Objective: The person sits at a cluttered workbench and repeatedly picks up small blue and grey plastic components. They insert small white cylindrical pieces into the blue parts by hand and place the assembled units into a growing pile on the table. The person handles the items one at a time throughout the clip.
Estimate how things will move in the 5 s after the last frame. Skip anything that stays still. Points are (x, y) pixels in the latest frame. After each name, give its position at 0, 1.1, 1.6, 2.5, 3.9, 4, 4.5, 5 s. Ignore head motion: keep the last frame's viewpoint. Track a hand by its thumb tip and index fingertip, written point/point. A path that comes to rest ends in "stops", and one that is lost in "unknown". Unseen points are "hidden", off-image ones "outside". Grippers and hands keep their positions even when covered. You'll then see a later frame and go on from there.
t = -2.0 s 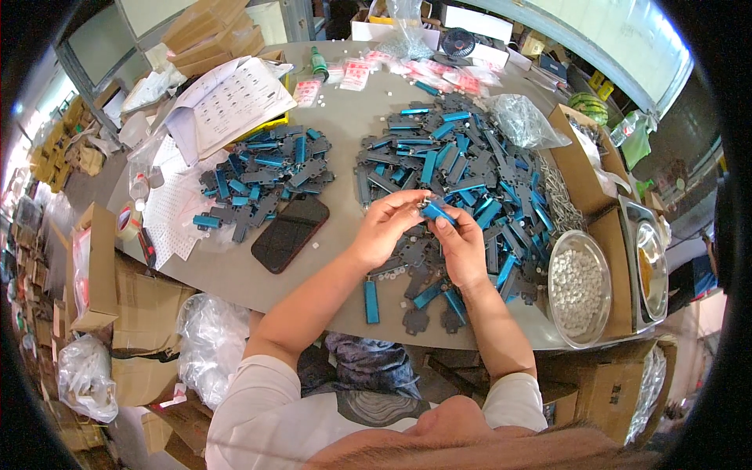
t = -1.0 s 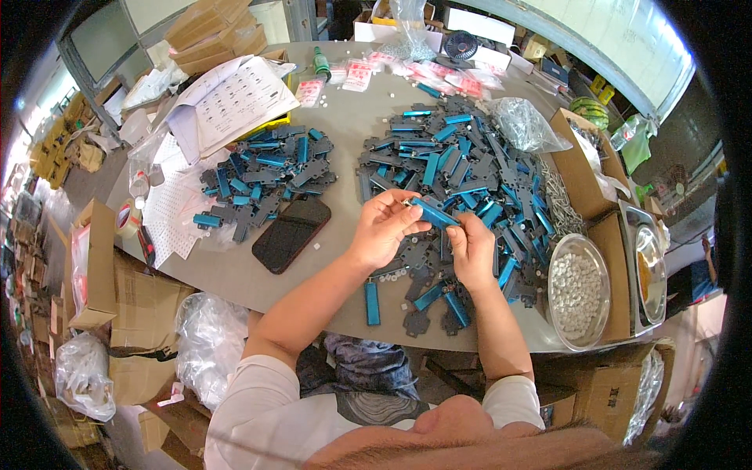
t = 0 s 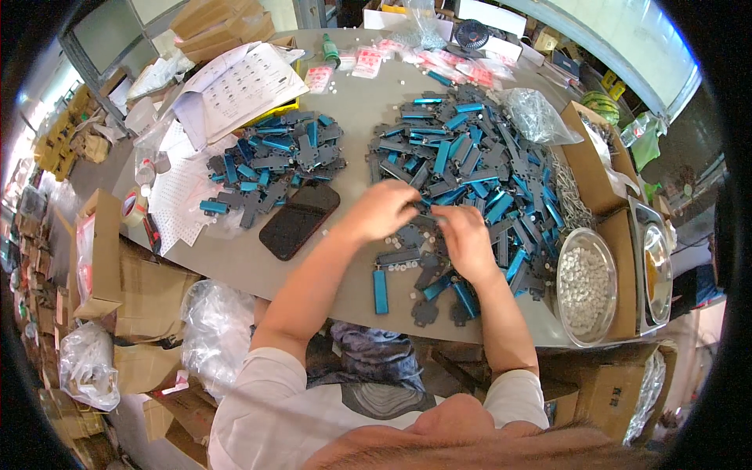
blue and grey hinge piece: (398, 256) hidden hidden hidden (406, 251) (410, 249) (423, 231) (449, 209)
left hand: (410, 210)/(414, 195) (438, 211)/(435, 192) (421, 189)/(428, 185) (423, 188)/(424, 178) (400, 204)/(406, 188) (406, 231)/(416, 216) (409, 204)/(413, 193) (420, 192)/(427, 176)
right hand: (444, 224)/(441, 215) (444, 221)/(443, 190) (442, 215)/(447, 216) (444, 216)/(439, 235) (426, 255)/(414, 243) (430, 253)/(419, 241) (433, 245)/(430, 228) (455, 215)/(460, 204)

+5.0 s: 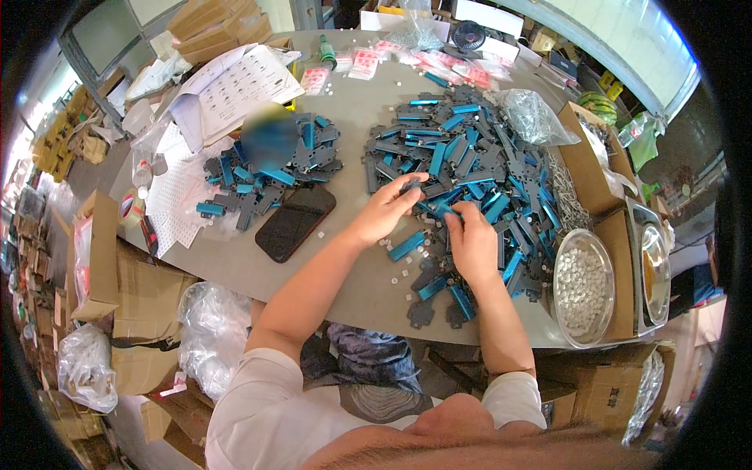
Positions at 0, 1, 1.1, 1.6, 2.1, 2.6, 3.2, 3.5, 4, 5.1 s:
blue and grey hinge piece: (444, 210) (427, 208) (426, 207) (313, 145) hidden hidden hidden hidden hidden hidden
blue and grey hinge piece: (407, 246) (407, 246) (407, 246) (397, 255) (426, 229) (438, 210) (431, 212) (432, 210) (424, 200) (331, 149)
left hand: (414, 194)/(422, 177) (422, 196)/(421, 188) (419, 191)/(418, 185) (319, 146)/(311, 135) (383, 214)/(375, 198) (394, 240)/(393, 229) (425, 219)/(432, 195) (433, 213)/(434, 204) (417, 189)/(428, 185) (344, 152)/(336, 138)
right hand: (450, 217)/(455, 205) (426, 229)/(436, 231) (427, 230)/(436, 233) (417, 255)/(401, 242) (436, 232)/(435, 222) (448, 216)/(450, 204) (436, 220)/(443, 215) (434, 222)/(446, 221) (433, 222)/(439, 222) (438, 249)/(443, 235)

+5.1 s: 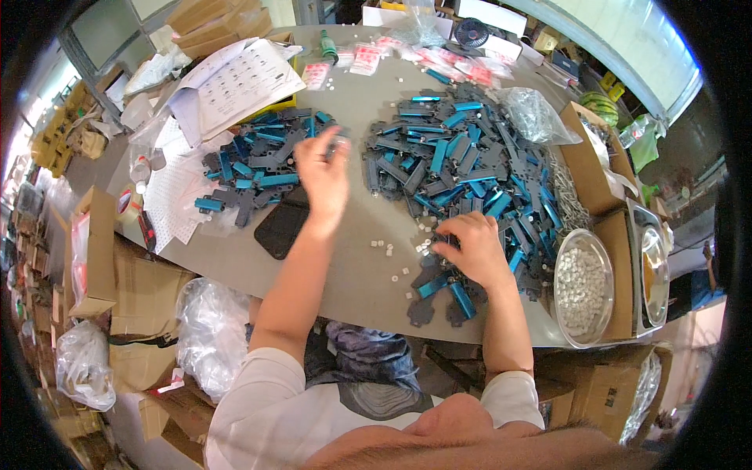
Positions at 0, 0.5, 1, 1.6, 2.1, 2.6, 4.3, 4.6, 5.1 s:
blue and grey hinge piece: hidden hidden (467, 212) (467, 207) (446, 215) (442, 210) hidden hidden hidden
blue and grey hinge piece: hidden hidden hidden hidden hidden hidden hidden (452, 206) (434, 202)
left hand: (346, 148)/(338, 133) (380, 191)/(397, 163) (393, 202)/(386, 194) (389, 218)/(388, 186) (393, 180)/(397, 170) (427, 206)/(428, 181) (355, 170)/(357, 159) (399, 224)/(403, 205) (416, 212)/(410, 206)
right hand: (439, 247)/(445, 233) (458, 258)/(450, 247) (468, 211)/(468, 198) (464, 215)/(468, 187) (440, 225)/(439, 202) (445, 217)/(448, 208) (413, 239)/(419, 229) (445, 218)/(452, 198) (445, 219)/(452, 212)

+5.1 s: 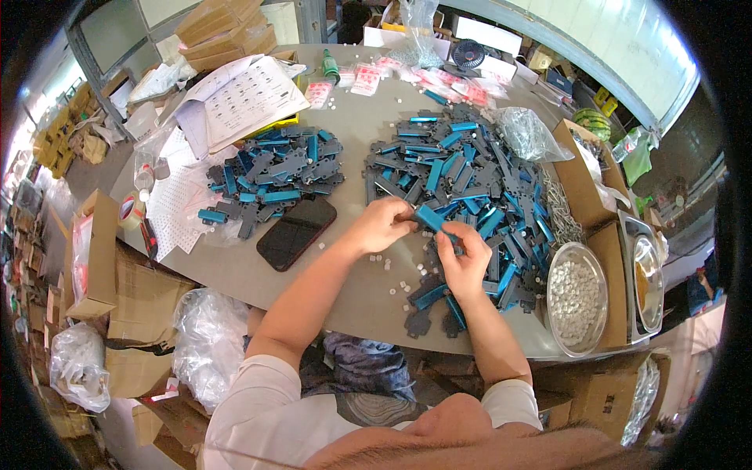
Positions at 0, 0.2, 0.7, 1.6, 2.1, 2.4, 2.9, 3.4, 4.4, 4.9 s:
blue and grey hinge piece: (430, 219) (432, 218) (432, 221) (366, 176) hidden hidden hidden hidden hidden hidden
handful of small white cylinders: hidden hidden (388, 284) (388, 284) (388, 284) (369, 298) hidden hidden (443, 309) (455, 318)
left hand: (413, 228)/(407, 222) (429, 228)/(429, 212) (429, 224)/(422, 209) (378, 174)/(369, 170) (326, 258)/(333, 240) (373, 266)/(378, 244) (407, 299)/(413, 285) (393, 274)/(389, 265) (402, 238)/(407, 230) (417, 263)/(419, 253)
right hand: (441, 235)/(448, 227) (442, 229)/(450, 225) (439, 232)/(446, 230) (430, 249)/(433, 246) (420, 276)/(415, 269) (417, 281)/(410, 264) (422, 306)/(422, 297) (417, 304)/(419, 295) (444, 252)/(430, 243) (449, 259)/(438, 253)

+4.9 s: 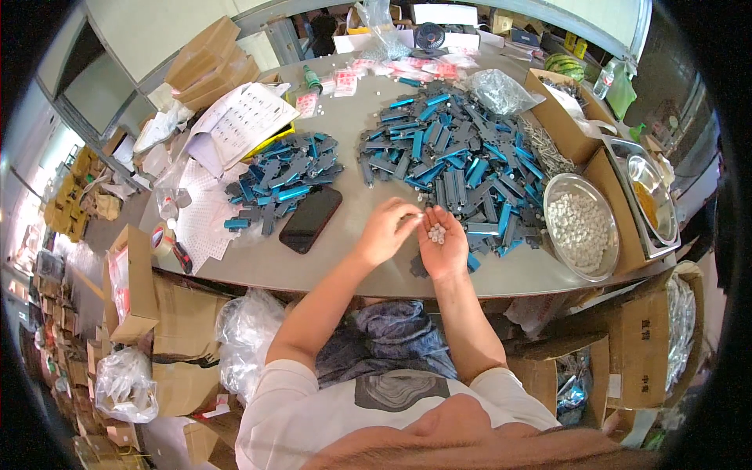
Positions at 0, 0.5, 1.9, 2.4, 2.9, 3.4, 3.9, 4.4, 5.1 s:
blue and grey hinge piece: (432, 239) (432, 239) hidden (434, 240) (404, 237) (390, 178) (404, 177) hidden hidden
blue and grey hinge piece: hidden hidden hidden hidden hidden (441, 159) (426, 174) (416, 184) (405, 183)
few small white cylinders: hidden hidden (430, 228) (561, 202) hidden hidden hidden hidden hidden
left hand: (416, 220)/(416, 211) (425, 206)/(429, 191) (397, 200)/(399, 193) (425, 247)/(419, 229) (404, 247)/(403, 229) (395, 181)/(400, 174) (412, 195)/(407, 173) (412, 192)/(405, 163) (392, 174)/(394, 171)
right hand: (446, 213)/(434, 209) (581, 196)/(584, 191) (446, 211)/(429, 209) (563, 188)/(558, 184) (432, 233)/(422, 225) (447, 161)/(448, 153) (427, 186)/(435, 185) (420, 195)/(423, 179) (418, 196)/(424, 194)

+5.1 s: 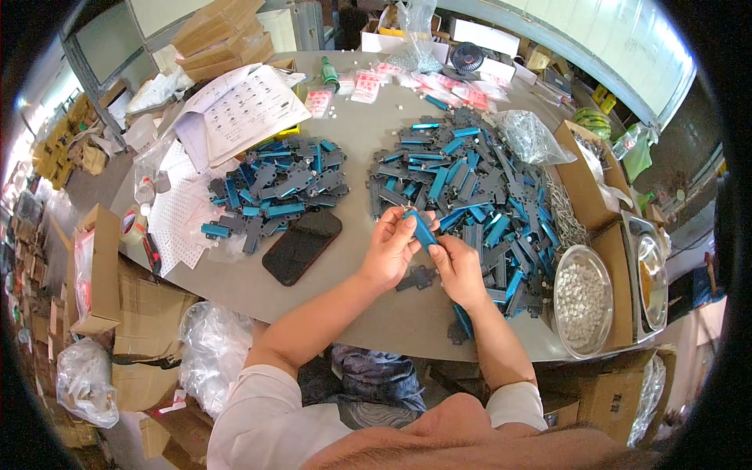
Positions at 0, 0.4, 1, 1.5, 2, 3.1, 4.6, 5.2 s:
blue and grey hinge piece: (422, 230) (363, 183) hidden hidden hidden hidden hidden hidden
grey cross-shaped plate: (416, 278) (414, 279) (412, 296) (410, 277) hidden (426, 231) hidden hidden
blue and grey hinge piece: hidden hidden hidden (402, 217) (405, 220) (434, 240) hidden hidden
left hand: (410, 218)/(413, 214) (370, 188)/(366, 180) (387, 209)/(397, 196) (401, 228)/(402, 215) (409, 218)/(410, 206) (423, 231)/(424, 216) (413, 242)/(402, 219) (370, 181)/(366, 174)
right hand: (432, 248)/(439, 246) (424, 272)/(423, 262) (420, 297)/(409, 289) (409, 304)/(402, 299) (407, 296)/(398, 290) (433, 242)/(434, 243) (470, 242)/(475, 220) (465, 235)/(474, 212)

